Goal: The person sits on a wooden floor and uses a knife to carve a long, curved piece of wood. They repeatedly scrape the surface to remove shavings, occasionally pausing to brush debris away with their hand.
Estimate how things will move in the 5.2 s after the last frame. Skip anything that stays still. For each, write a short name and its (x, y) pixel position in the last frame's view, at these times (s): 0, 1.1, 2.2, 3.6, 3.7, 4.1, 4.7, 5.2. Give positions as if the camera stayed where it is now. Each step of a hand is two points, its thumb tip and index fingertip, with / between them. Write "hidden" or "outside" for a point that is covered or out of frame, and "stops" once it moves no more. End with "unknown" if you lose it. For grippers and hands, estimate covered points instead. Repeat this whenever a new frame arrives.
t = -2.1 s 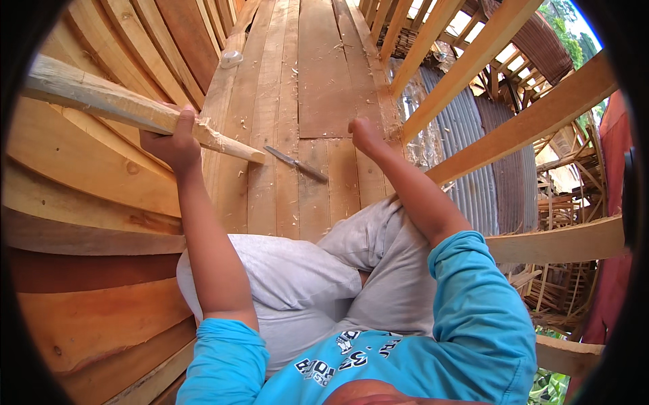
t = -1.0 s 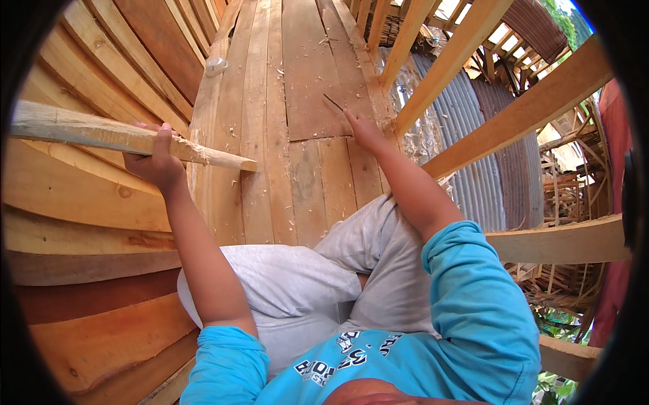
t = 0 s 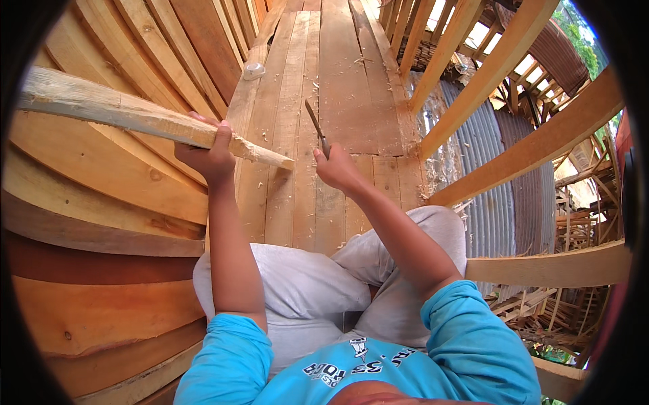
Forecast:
long tapered wooden stick: (152, 120) (174, 129) (186, 123) (175, 137) (172, 141) (171, 141) (163, 142) (161, 140)
knife with dark handle: (320, 136) (290, 155) (299, 157) (261, 158) (258, 159) (259, 160) (252, 151) (260, 144)
left hand: (225, 122)/(205, 117) (225, 119)/(207, 118) (237, 118)/(221, 113) (218, 141)/(200, 125) (211, 145)/(195, 129) (211, 145)/(196, 130) (207, 144)/(190, 130) (206, 139)/(189, 128)
right hand: (319, 154)/(328, 156) (293, 160)/(295, 179) (304, 165)/(305, 184) (270, 165)/(272, 187) (268, 167)/(272, 189) (269, 167)/(274, 188) (264, 157)/(269, 178) (268, 155)/(270, 175)

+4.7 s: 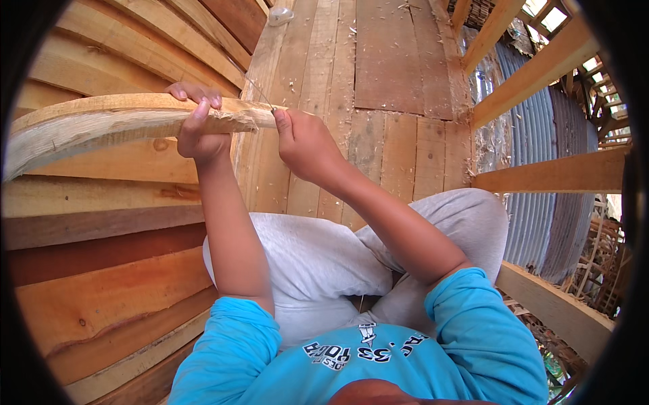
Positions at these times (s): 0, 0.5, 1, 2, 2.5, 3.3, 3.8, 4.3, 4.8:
long tapered wooden stick: (150, 114) (149, 112) (150, 100) (154, 100) (159, 104) (164, 105) (167, 107) (162, 106) (136, 111)
knife with dark handle: (270, 105) (280, 97) (298, 114) (322, 128) (294, 115) (283, 113) (285, 113) (319, 122) (324, 120)
left hand: (203, 107)/(182, 94) (202, 101)/(183, 91) (210, 93)/(188, 82) (215, 95)/(193, 81) (214, 92)/(190, 83) (216, 98)/(191, 84) (202, 101)/(183, 88) (199, 102)/(179, 88) (205, 94)/(186, 85)
right hand: (282, 114)/(290, 136) (287, 110)/(292, 133) (304, 119)/(306, 135) (321, 131)/(316, 150) (299, 121)/(301, 144) (293, 117)/(298, 144) (295, 119)/(302, 142) (319, 123)/(320, 148) (325, 120)/(325, 142)

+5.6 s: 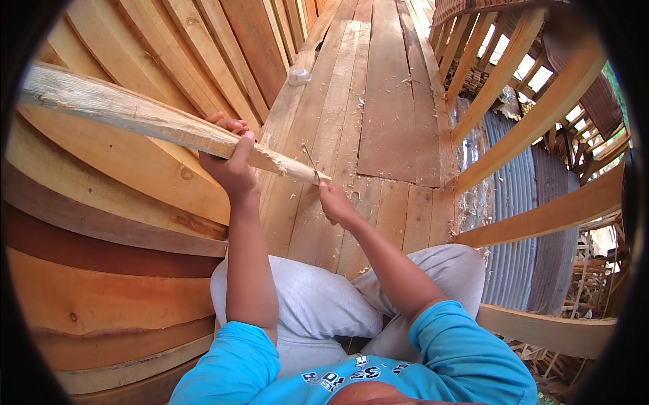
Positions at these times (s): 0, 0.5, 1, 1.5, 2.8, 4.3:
long tapered wooden stick: (170, 126) (182, 137) (177, 152) (184, 139) (191, 143) (204, 157)
knife with dark handle: (316, 174) (314, 181) (318, 163) (334, 170) (305, 163) (315, 164)
left hand: (243, 130)/(216, 114) (236, 137)/(218, 126) (249, 146)/(228, 132) (257, 145)/(239, 129) (260, 143)/(239, 129) (252, 140)/(229, 136)
right hand: (322, 183)/(321, 202) (318, 187)/(321, 202) (323, 170)/(323, 191) (337, 180)/(337, 198) (320, 174)/(317, 193) (318, 168)/(323, 191)

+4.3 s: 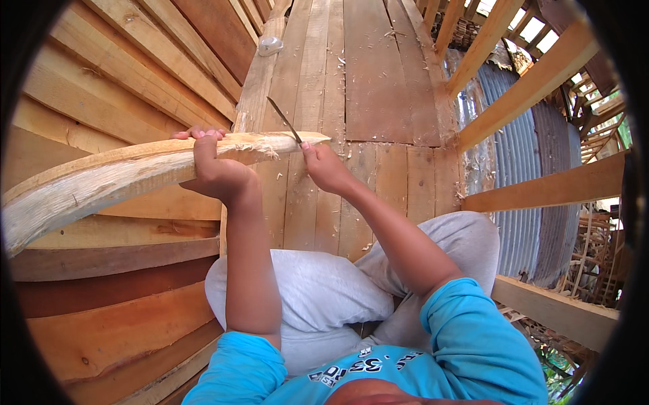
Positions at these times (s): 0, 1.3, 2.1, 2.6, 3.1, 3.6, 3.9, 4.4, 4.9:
long tapered wooden stick: (162, 164) (146, 158) (145, 157) (145, 158) (147, 158) (144, 158) (138, 155) (140, 157) (144, 152)
knife with dark handle: (297, 138) (364, 142) stops
left hand: (212, 131)/(186, 131) (193, 136)/(169, 125) (194, 137)/(169, 125) (194, 139)/(169, 125) (194, 138)/(169, 125) (194, 133)/(168, 125) (194, 136)/(168, 125) (189, 135)/(166, 125) (196, 133)/(172, 125)
right hand: (302, 142)/(311, 167) (334, 175)/(338, 164) (327, 184)/(327, 180) (343, 152)/(337, 147) (340, 172)/(333, 162) (333, 188)/(332, 184) (332, 187)/(332, 186) (369, 151)/(369, 150) (386, 137)/(392, 132)

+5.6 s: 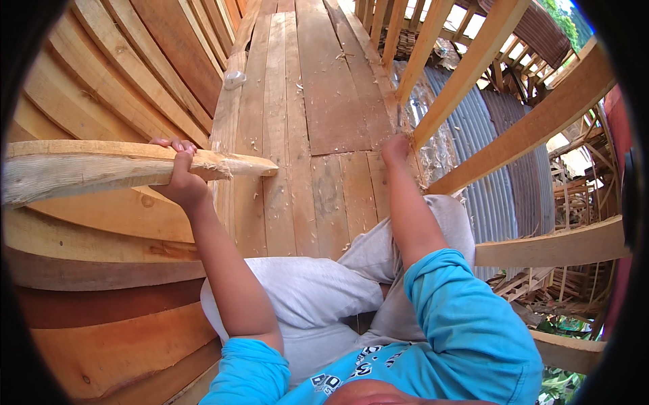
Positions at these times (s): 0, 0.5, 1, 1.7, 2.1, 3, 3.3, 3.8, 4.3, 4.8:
long tapered wooden stick: (137, 165) (145, 165) (143, 164) (143, 164) (143, 167) (143, 168) (149, 159) (145, 162) (137, 170) (143, 164)
knife with dark handle: (399, 126) (404, 141) (397, 154) (387, 137) (376, 144) (394, 153) (393, 150) (399, 151) (397, 138) (389, 140)
right hand: (386, 142)/(393, 138) (391, 161)/(395, 159) (376, 176)/(378, 177) (383, 146)/(390, 142) (381, 156)/(389, 147) (369, 164)/(385, 159) (374, 163)/(391, 158) (370, 159)/(393, 158) (374, 152)/(394, 145) (378, 160)/(395, 149)

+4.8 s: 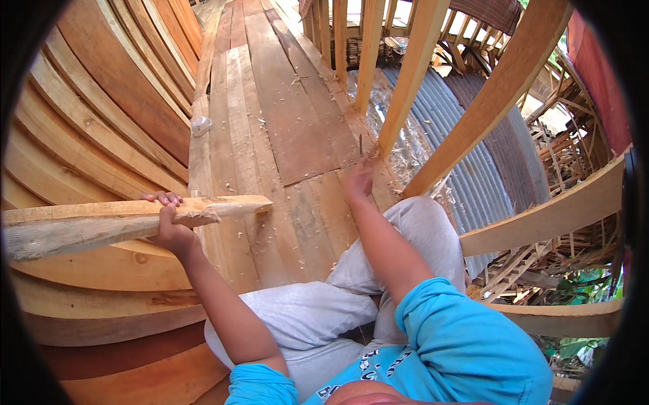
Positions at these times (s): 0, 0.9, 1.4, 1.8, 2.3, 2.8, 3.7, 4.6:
long tapered wooden stick: (132, 221) (137, 181) (155, 165) (133, 183) (144, 179) (129, 188) (145, 211) (142, 203)
knife with dark handle: (361, 152) (252, 191) (255, 188) (256, 189) (272, 161) (271, 183) (246, 200) (240, 192)
left hand: (172, 206)/(153, 195) (205, 176)/(181, 165) (107, 238)/(57, 221) (188, 174)/(140, 153) (190, 163)/(140, 164) (197, 172)/(175, 162) (178, 200)/(160, 181) (187, 195)/(169, 175)
right hand: (355, 173)/(370, 159) (253, 220)/(255, 196) (254, 213)/(258, 194) (260, 218)/(262, 197) (281, 173)/(280, 176) (274, 196)/(278, 191) (256, 199)/(267, 218) (256, 195)/(268, 214)

